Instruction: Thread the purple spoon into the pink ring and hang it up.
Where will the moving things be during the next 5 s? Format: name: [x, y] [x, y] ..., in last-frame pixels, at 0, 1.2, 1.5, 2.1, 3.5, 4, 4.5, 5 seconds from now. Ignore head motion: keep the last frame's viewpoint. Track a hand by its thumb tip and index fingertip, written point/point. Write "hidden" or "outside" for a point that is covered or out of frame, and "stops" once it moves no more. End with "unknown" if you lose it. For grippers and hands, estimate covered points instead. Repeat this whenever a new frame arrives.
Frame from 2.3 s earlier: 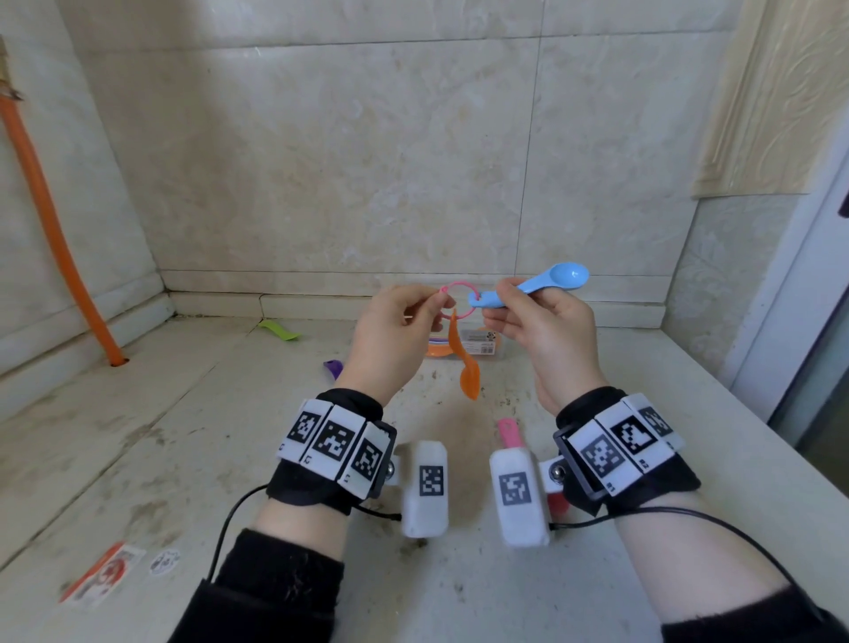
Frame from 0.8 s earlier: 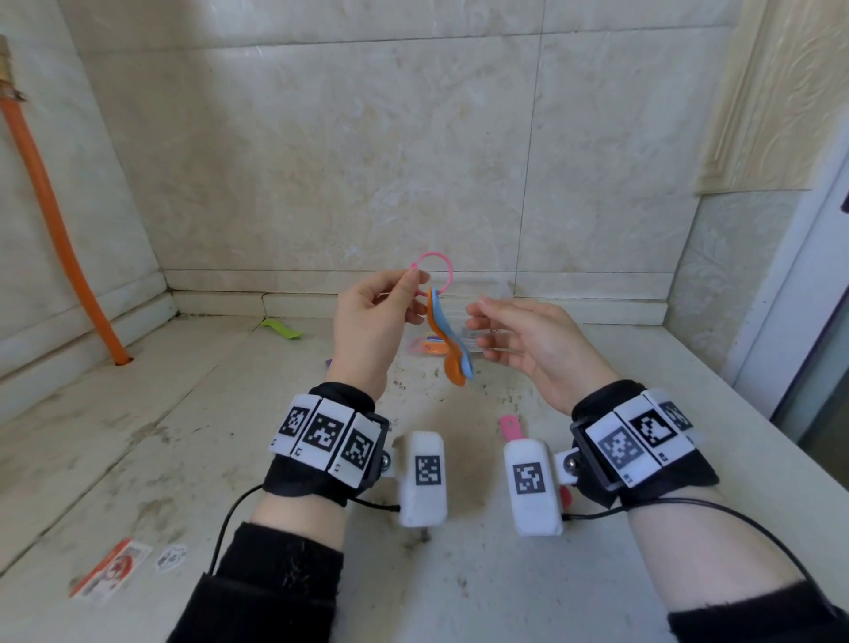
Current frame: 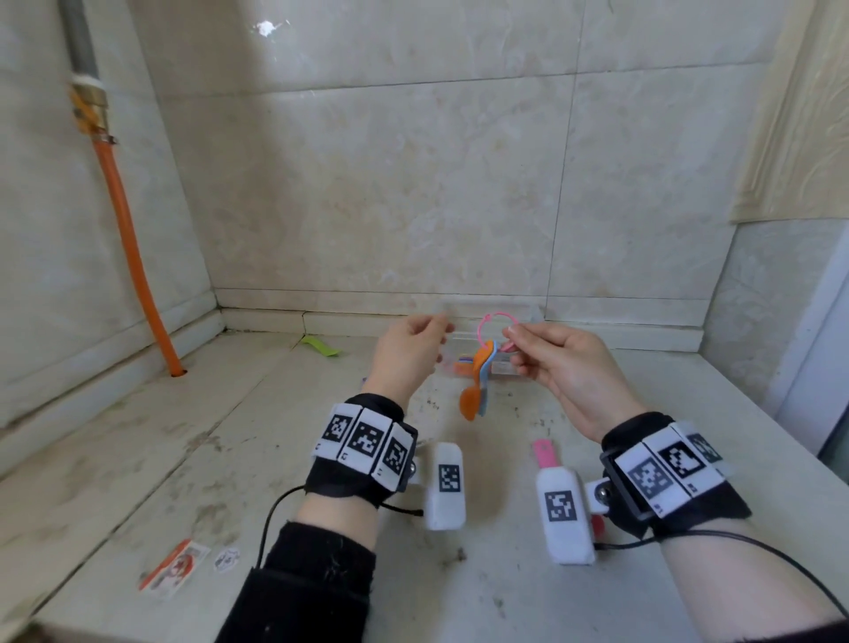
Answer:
pink ring with orange spoon: [483, 363] [484, 372] [496, 363] [496, 388] [474, 367] [492, 376] stops
blue measuring spoon: [484, 377] [488, 388] [504, 380] [506, 398] [461, 378] [469, 388] [478, 399] [478, 397]
purple measuring spoon: hidden [427, 341] [467, 330] [485, 348] [507, 306] [517, 323] [570, 300] [567, 306]
left hand: [444, 315]/[455, 334] [411, 339]/[440, 321] [472, 313]/[485, 317] [488, 328]/[496, 347] [476, 307]/[483, 310] [500, 321]/[506, 324] [515, 341]/[515, 328] [522, 350]/[518, 344]
right hand: [510, 333]/[501, 339] [506, 329]/[498, 335] [515, 320]/[507, 321] [529, 328]/[515, 306] [540, 314]/[530, 314] [507, 337]/[503, 336] [549, 298]/[545, 305] [541, 307]/[549, 311]

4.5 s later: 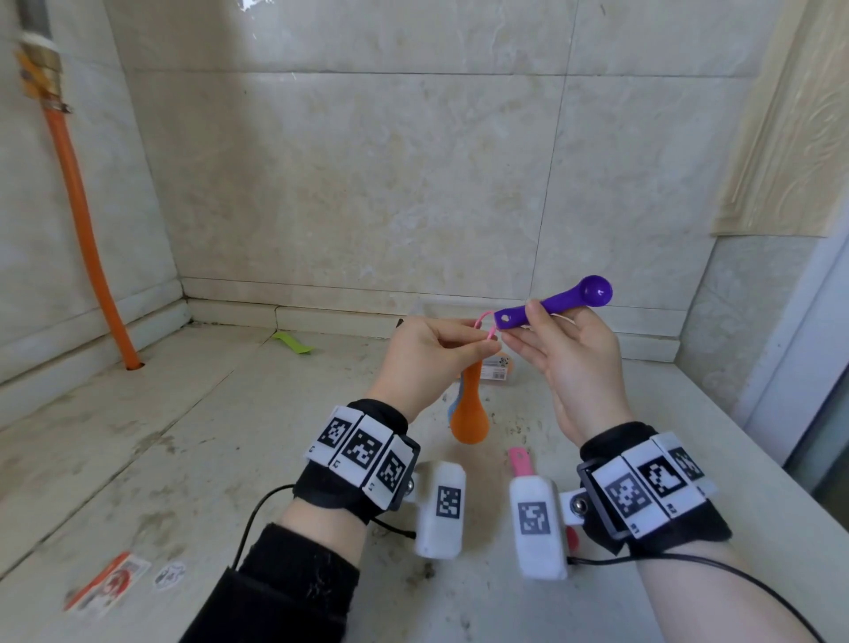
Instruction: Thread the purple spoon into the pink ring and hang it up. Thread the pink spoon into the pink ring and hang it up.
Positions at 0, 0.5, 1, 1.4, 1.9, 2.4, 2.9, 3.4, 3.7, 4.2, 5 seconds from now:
pink ring with orange spoon: [470, 384] [469, 387] [468, 388] [480, 375] [475, 363] [468, 347] [458, 348] [462, 346] [464, 350] [462, 348] [457, 360]
blue measuring spoon: [454, 403] [454, 402] [453, 404] [491, 386] [483, 377] [480, 363] [469, 366] [471, 354] [475, 357] hidden hidden
purple measuring spoon: [553, 304] [551, 309] [544, 311] [559, 308] [543, 332] [489, 354] [477, 362] [478, 354] [479, 356] [473, 353] [468, 328]
pink measuring spoon: [524, 471] [524, 471] [524, 471] [524, 471] [524, 471] [524, 471] [524, 471] [524, 471] [536, 506] [527, 405] [463, 343]
left hand: [495, 344]/[495, 331] [502, 354]/[498, 347] [503, 354]/[505, 343] [490, 329]/[493, 324] [468, 311]/[481, 321] [448, 294]/[466, 304] [438, 293]/[455, 300] [446, 296]/[460, 303] [452, 301]/[466, 307] [452, 300]/[462, 305] [446, 311]/[448, 322]
right hand: [532, 301]/[527, 308] [523, 310]/[531, 315] [516, 316]/[525, 313] [534, 306]/[540, 309] [537, 321]/[567, 310] [490, 349]/[485, 359] [484, 361]/[477, 364] [526, 427]/[536, 428] [532, 509]/[559, 500] [522, 402]/[523, 412] [478, 343]/[474, 341]

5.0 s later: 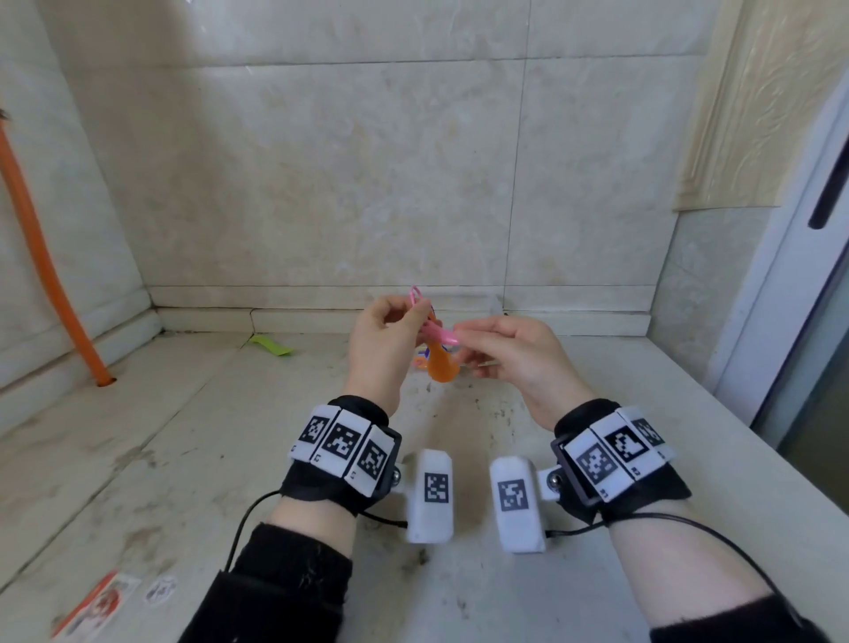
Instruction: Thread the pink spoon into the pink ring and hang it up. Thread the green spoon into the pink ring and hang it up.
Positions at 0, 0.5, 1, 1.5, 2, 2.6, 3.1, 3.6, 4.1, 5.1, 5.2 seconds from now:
pink ring with orange spoon: [438, 350] [442, 346] [443, 354] [446, 344] [440, 354] [453, 356] [455, 339] [450, 340] [466, 362] [468, 353] [465, 350]
blue measuring spoon: hidden hidden hidden hidden hidden hidden [464, 347] [459, 351] [473, 373] [473, 364] [470, 362]
purple measuring spoon: [446, 318] [442, 303] [457, 352] [457, 336] [449, 352] [464, 356] [471, 344] [464, 347] [479, 369] [481, 363] [477, 361]
pink measuring spoon: [439, 333] [496, 321] [515, 295] [509, 295] [505, 300] [524, 293] [491, 319] [468, 341] [486, 361] [484, 331] [480, 327]
left hand: [423, 302]/[425, 313] [448, 320]/[445, 312] [455, 313]/[462, 312] [459, 321]/[462, 319] [458, 320]/[463, 316] [460, 312]/[465, 311] [435, 298]/[452, 299] [427, 294]/[444, 295] [449, 306]/[463, 313] [256, 322]/[267, 316] [252, 335]/[269, 330]
right hand: [456, 332]/[452, 330] [467, 314]/[459, 328] [498, 290]/[484, 297] [496, 293]/[482, 291] [486, 302]/[476, 295] [513, 293]/[507, 288] [516, 314]/[520, 306] [503, 322]/[524, 321] [487, 305]/[479, 301] stops

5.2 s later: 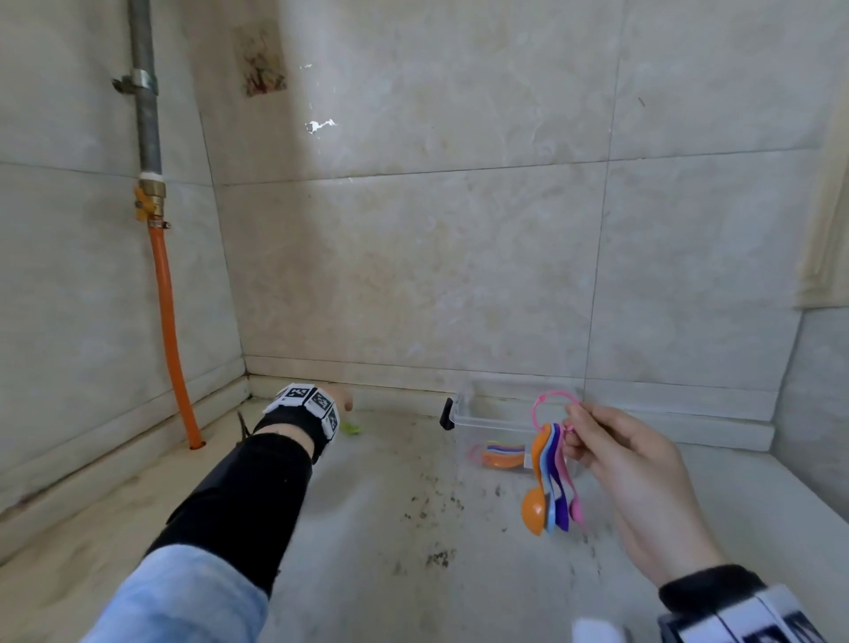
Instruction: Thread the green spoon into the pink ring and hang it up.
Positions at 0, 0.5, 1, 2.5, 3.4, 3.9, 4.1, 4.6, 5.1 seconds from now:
pink ring with orange spoon: [543, 464] [537, 472] [536, 472] [526, 477] [520, 481] [512, 474] [511, 473] [538, 496] [536, 489]
blue measuring spoon: [548, 479] [542, 486] [543, 485] [534, 484] [530, 490] [532, 498] [528, 494] [552, 503] [514, 492]
purple measuring spoon: [556, 479] [552, 484] [551, 485] [543, 484] [535, 489] [544, 492] [538, 484] [558, 504] [555, 499]
pink measuring spoon: [568, 475] [564, 484] [563, 484] [555, 486] [540, 486] [556, 492] [559, 494] stops
green measuring spoon: [348, 427] [352, 438] [377, 402] [555, 426] [632, 447] [572, 471] [555, 454] [616, 441] [638, 431]
left hand: [325, 411]/[341, 405] [330, 434]/[326, 431] [355, 404]/[352, 405] [528, 412]/[537, 441] [509, 421]/[526, 405] [504, 410]/[537, 411] [517, 418]/[535, 408] [532, 421]/[524, 390] [543, 443]/[525, 396]
right hand: [573, 410]/[564, 410] [566, 416]/[557, 415] [566, 416]/[556, 418] [552, 415]/[547, 405] [600, 392]/[568, 414] [535, 426]/[547, 471] [536, 429]/[532, 455] [561, 413]/[547, 424] [583, 404]/[566, 420]

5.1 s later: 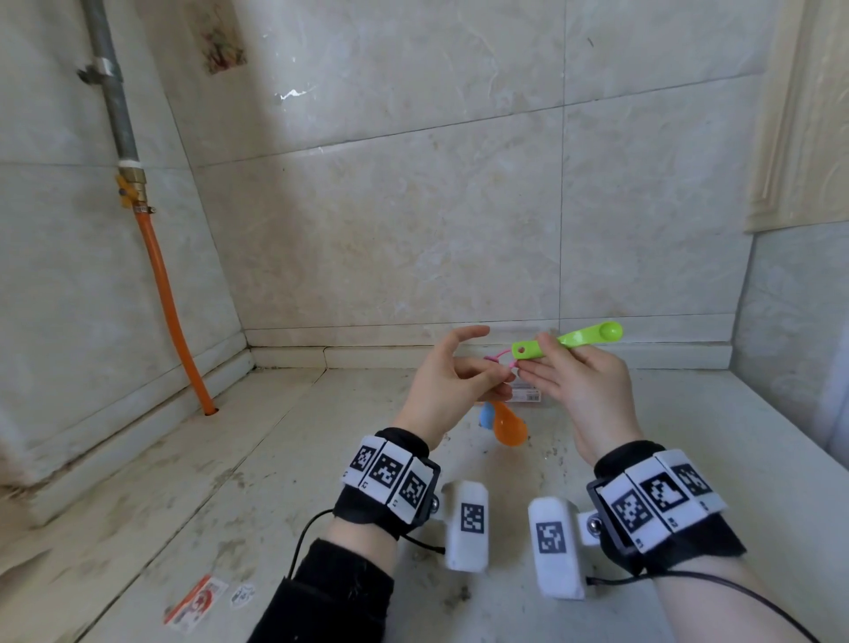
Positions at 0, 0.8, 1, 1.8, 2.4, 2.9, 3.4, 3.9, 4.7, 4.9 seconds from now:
pink ring with orange spoon: [505, 411] [502, 413] [504, 412] [498, 388] [492, 390] [494, 406] [499, 413] stops
blue measuring spoon: [487, 415] hidden hidden [508, 397] [498, 399] [500, 418] [503, 424] [503, 423] [508, 424] [510, 426]
purple measuring spoon: [521, 417] [516, 411] [515, 410] [514, 396] [504, 395] [507, 416] [508, 422] [510, 421] [515, 422] [518, 424]
pink measuring spoon: [527, 414] [522, 410] [520, 410] [522, 391] [511, 391] [518, 414] [519, 421] [520, 418] [524, 420] [527, 420]
green measuring spoon: [566, 341] [555, 346] [554, 339] [547, 356] [517, 386] [525, 412] [527, 418] [528, 415] [533, 417] [536, 418]
left hand: [508, 371]/[492, 334] [510, 372]/[499, 342] [509, 365]/[505, 361] [483, 337]/[496, 339] [476, 341]/[493, 340] [492, 343]/[509, 353] [492, 352]/[503, 365] [492, 355]/[506, 359] [499, 360]/[512, 350] [499, 360]/[514, 350]
right hand: [541, 334]/[527, 349] [529, 347]/[518, 356] [529, 338]/[523, 337] [557, 339]/[572, 335] [531, 367]/[532, 366] [517, 345]/[512, 337] [512, 352]/[509, 347] [506, 360]/[503, 351] [516, 353]/[516, 352] [521, 353]/[518, 353]

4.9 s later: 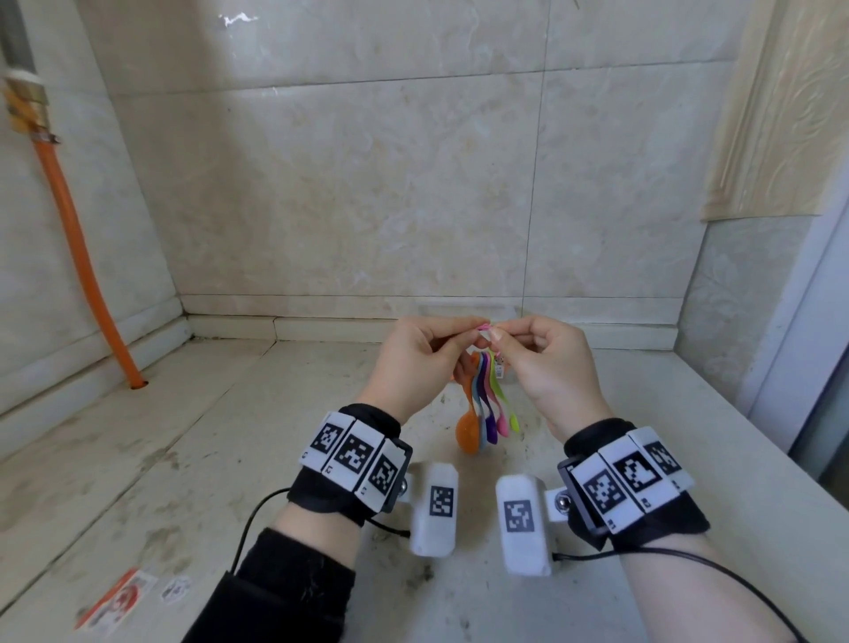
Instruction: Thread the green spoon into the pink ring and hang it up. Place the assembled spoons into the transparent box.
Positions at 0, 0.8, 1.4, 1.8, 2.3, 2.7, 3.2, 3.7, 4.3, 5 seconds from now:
pink ring with orange spoon: [470, 391] [438, 363] [450, 359] [467, 379] [466, 379] [513, 341] [518, 336] [514, 328] [512, 326] [476, 344]
blue measuring spoon: [478, 402] [439, 380] hidden hidden hidden hidden hidden hidden hidden hidden
purple measuring spoon: [486, 399] [445, 379] [464, 356] [473, 357] [482, 397] [520, 360] [525, 351] hidden hidden [485, 343]
pink measuring spoon: [495, 395] [454, 378] hidden hidden hidden hidden hidden hidden hidden hidden
green measuring spoon: [504, 394] [462, 377] [472, 357] hidden hidden hidden [530, 355] hidden hidden hidden
transparent box with black latches: [472, 355] [472, 355] [472, 355] [472, 355] [472, 355] [472, 355] [466, 354] [458, 369] [487, 369] [503, 378]
left hand: [469, 333]/[484, 323] [434, 297]/[435, 296] [453, 296]/[468, 312] [455, 299]/[464, 319] [452, 304]/[458, 329] [426, 311]/[429, 308] [414, 339]/[395, 329] [416, 362]/[410, 360] [435, 388]/[423, 372] [440, 406]/[428, 381]
right hand: [491, 327]/[489, 327] [464, 336]/[469, 326] [441, 367]/[453, 306] [451, 363]/[450, 316] [440, 367]/[446, 325] [507, 318]/[523, 287] [521, 312]/[536, 285] [520, 301]/[525, 288] [508, 311]/[526, 282] [473, 365]/[466, 335]

